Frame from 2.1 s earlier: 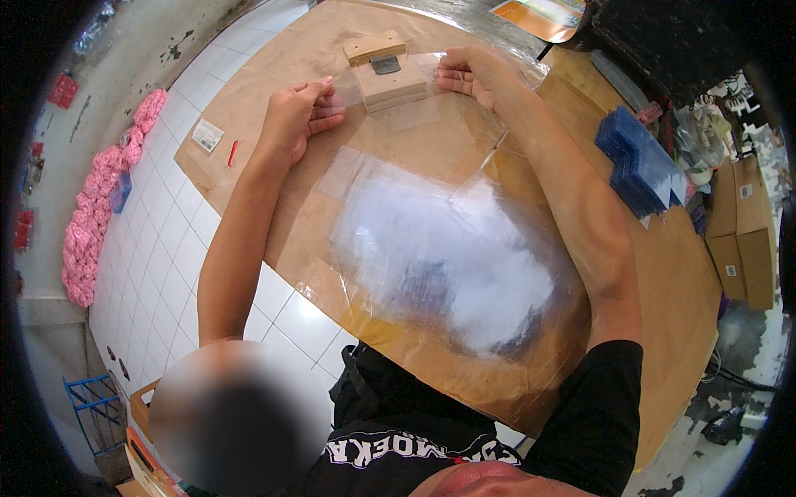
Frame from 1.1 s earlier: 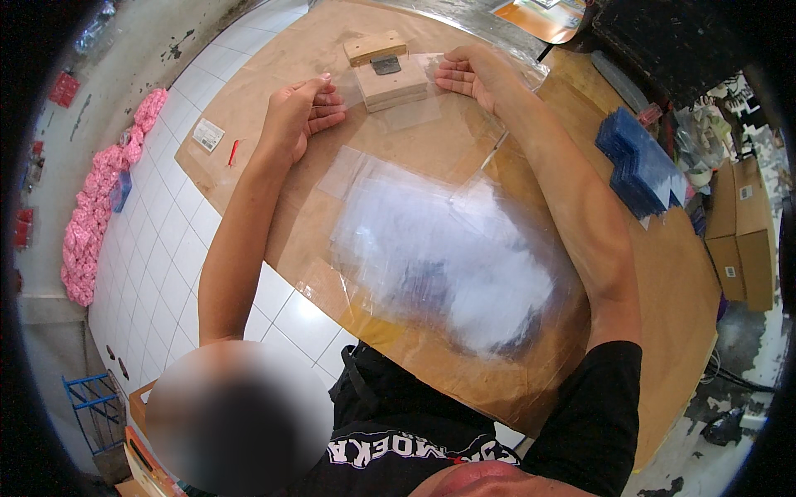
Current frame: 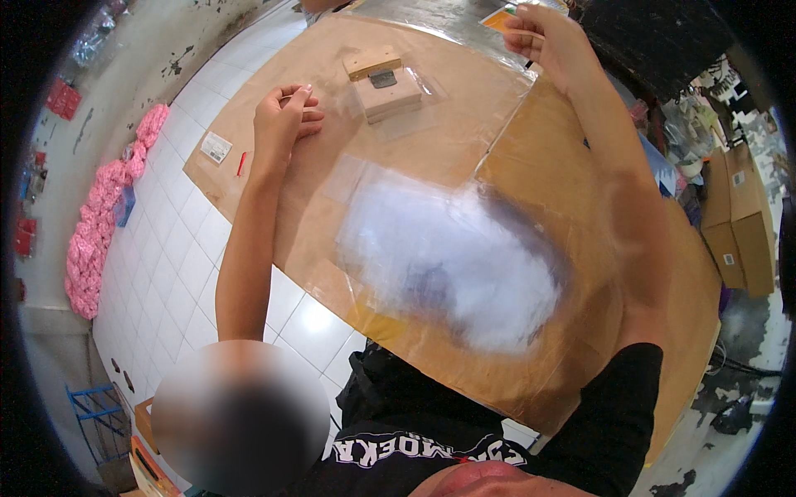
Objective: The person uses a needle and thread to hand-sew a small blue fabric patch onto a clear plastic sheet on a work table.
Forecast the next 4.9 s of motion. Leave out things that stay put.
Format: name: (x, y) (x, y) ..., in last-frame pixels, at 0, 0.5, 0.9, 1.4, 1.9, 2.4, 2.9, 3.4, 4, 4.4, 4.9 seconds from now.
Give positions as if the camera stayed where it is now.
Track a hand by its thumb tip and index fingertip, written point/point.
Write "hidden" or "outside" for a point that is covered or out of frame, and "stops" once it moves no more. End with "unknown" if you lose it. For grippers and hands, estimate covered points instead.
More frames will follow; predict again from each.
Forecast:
thin bunch of clear plastic sheets: hidden hidden hidden hidden hidden hidden hidden hidden (634, 158) (640, 158) (666, 148)
left hand: (306, 83)/(306, 90) (450, 370)/(421, 349) (523, 427)/(515, 426) (481, 240)/(497, 188) (483, 230)/(493, 198) (494, 220)/(486, 199) (487, 216)/(479, 193) (482, 224)/(480, 198) (487, 221)/(478, 199) (491, 207)/(494, 184) (504, 184)/(507, 157)
right hand: (517, 17)/(508, 24) (560, 251)/(558, 230) (561, 276)/(561, 255) (518, 275)/(534, 207) (533, 245)/(535, 227) (615, 222)/(610, 198) (638, 184)/(643, 160) (639, 189)/(642, 170) (648, 176)/(646, 168) (660, 163)/(659, 156) (670, 148)/(674, 141)

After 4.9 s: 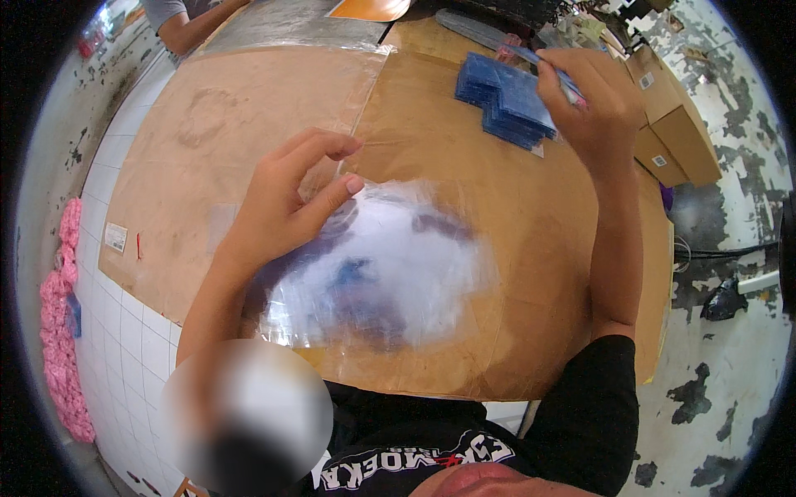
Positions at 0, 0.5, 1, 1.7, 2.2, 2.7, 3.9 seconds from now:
thin bunch of clear plastic sheets: (547, 72) (375, 157) (401, 208) (406, 217) (400, 170) (424, 191) (382, 189)
clear plastic sheet: hidden hidden hidden hidden (456, 161) (459, 153) (249, 128)
left hand: (354, 180)/(352, 150) (336, 153)/(355, 145) (377, 191)/(404, 165) (378, 199)/(410, 184) (356, 141)/(374, 161) (396, 152)/(363, 125) (200, 134)/(208, 148)
right hand: (542, 69)/(545, 60) (431, 201)/(414, 185) (405, 194)/(380, 153) (411, 193)/(395, 172) (460, 103)/(457, 95) (438, 116)/(442, 111) (275, 82)/(284, 86)

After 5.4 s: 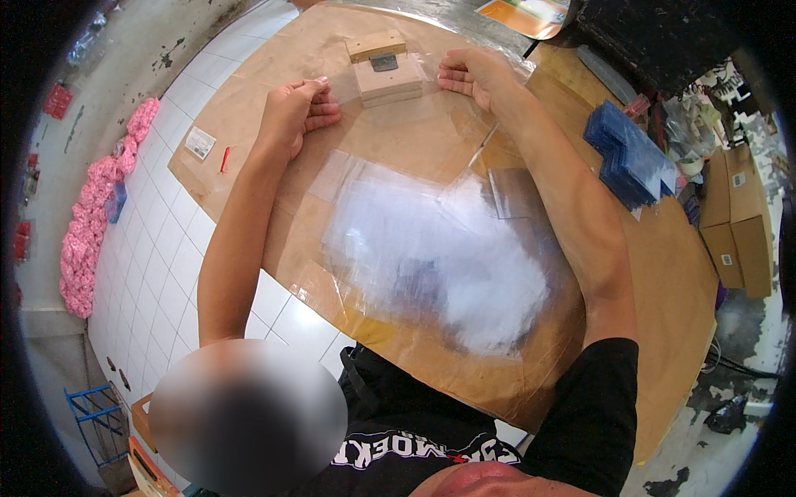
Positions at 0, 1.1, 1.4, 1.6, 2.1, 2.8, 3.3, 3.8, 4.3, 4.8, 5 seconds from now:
thin bunch of clear plastic sheets: (520, 196) (520, 196) (520, 196) (520, 196) (520, 196) (572, 223) (556, 251) stops
left hand: (326, 78)/(328, 88) (323, 75)/(326, 84) (319, 72)/(319, 78) (309, 67)/(301, 72) (414, 169)/(392, 162) (522, 168)/(525, 159) (531, 227)/(543, 223) (531, 224)/(544, 228) (530, 231)/(545, 222) (531, 240)/(539, 239) (533, 242)/(540, 238)
right hand: (444, 53)/(445, 56) (451, 51)/(450, 58) (456, 42)/(456, 50) (475, 23)/(478, 25) (545, 220)/(520, 155) (567, 190)/(562, 175) (545, 225)/(550, 191) (546, 222)/(549, 198) (554, 226)/(551, 206) (552, 243)/(550, 217) (549, 251)/(549, 220)

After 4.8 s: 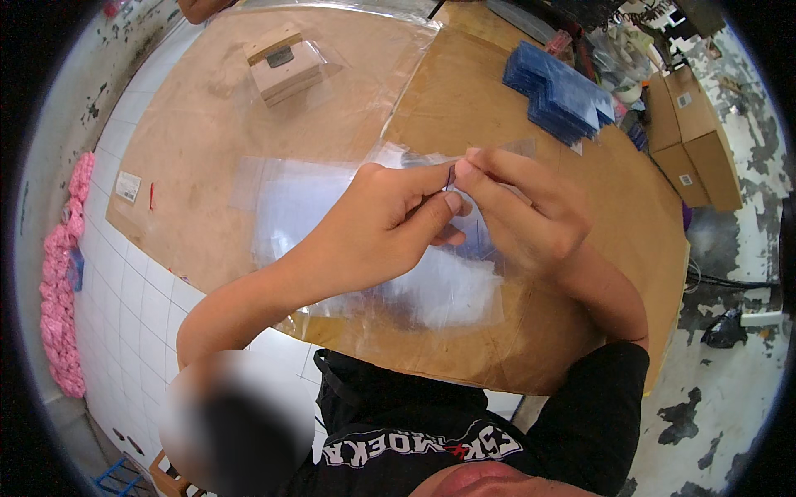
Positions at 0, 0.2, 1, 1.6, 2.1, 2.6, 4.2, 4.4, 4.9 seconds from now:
thin bunch of clear plastic sheets: (485, 199) (484, 199) (486, 207) (486, 214) (474, 207) (484, 201) (487, 220) stops
left hand: (455, 197)/(467, 195) (457, 198)/(468, 192) (459, 200)/(468, 201) (469, 212)/(479, 210) (460, 160)/(477, 189) (456, 153)/(471, 152) (458, 183)/(473, 184) (463, 183)/(478, 191) (464, 180)/(479, 184)
right hand: (481, 195)/(468, 167) (480, 204)/(468, 171) (481, 184)/(464, 166) (477, 191)/(475, 175) (467, 172)/(480, 168) (478, 175)/(491, 159) (478, 175)/(477, 148) (476, 179)/(475, 154) (476, 176)/(487, 163)

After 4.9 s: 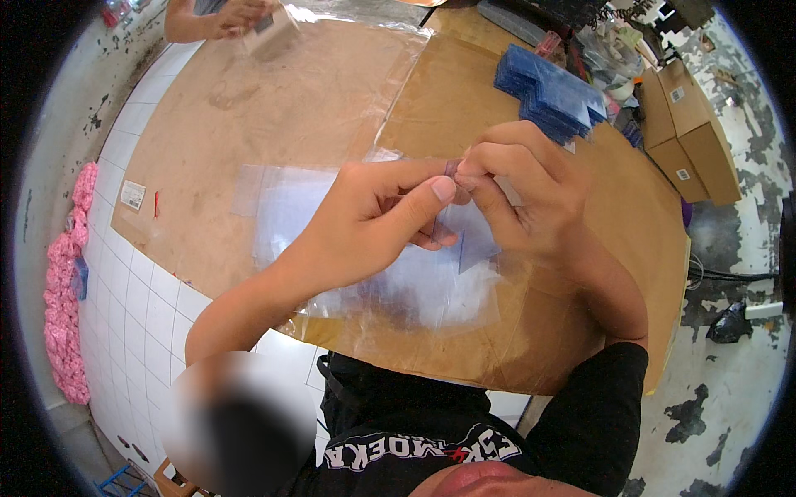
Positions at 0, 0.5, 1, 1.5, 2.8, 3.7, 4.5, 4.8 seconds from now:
thin bunch of clear plastic sheets: (476, 217) (457, 186) (457, 206) (439, 156) (439, 187) (438, 179) stops
clear plastic sheet: hidden hidden hidden (657, 117) (485, 157) (458, 149) (303, 114) (294, 108)
left hand: (451, 181)/(468, 185) (418, 150)/(430, 136) (435, 157)/(441, 178) (364, 97)/(373, 115) (412, 139)/(414, 125) (435, 150)/(428, 109) (237, 108)/(241, 129) (231, 104)/(235, 124)
right hand: (464, 177)/(473, 163) (475, 151)/(482, 143) (459, 167)/(464, 161) (698, 94)/(689, 86) (475, 136)/(485, 122) (482, 141)/(472, 135) (327, 57)/(339, 65) (312, 54)/(322, 61)

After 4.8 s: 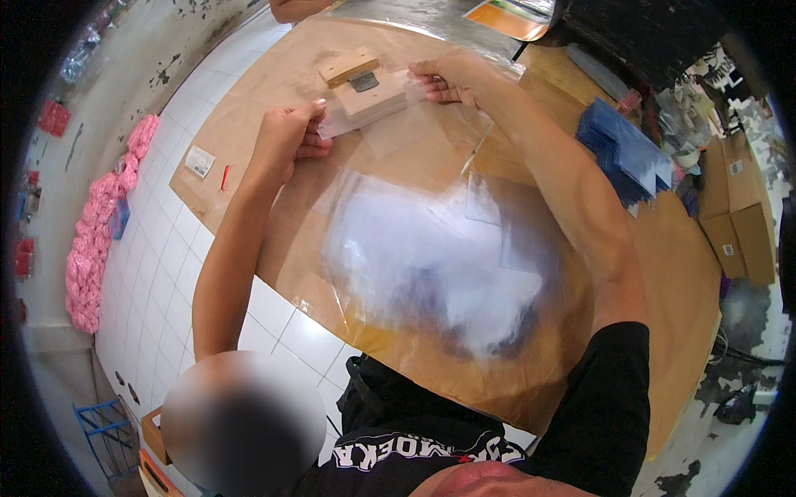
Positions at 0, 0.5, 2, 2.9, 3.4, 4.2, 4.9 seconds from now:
left hand: (322, 98)/(321, 119) (318, 95)/(320, 116) (311, 100)/(314, 115) stops
right hand: (408, 66)/(416, 75) (404, 58)/(411, 71) (419, 60)/(422, 64) stops

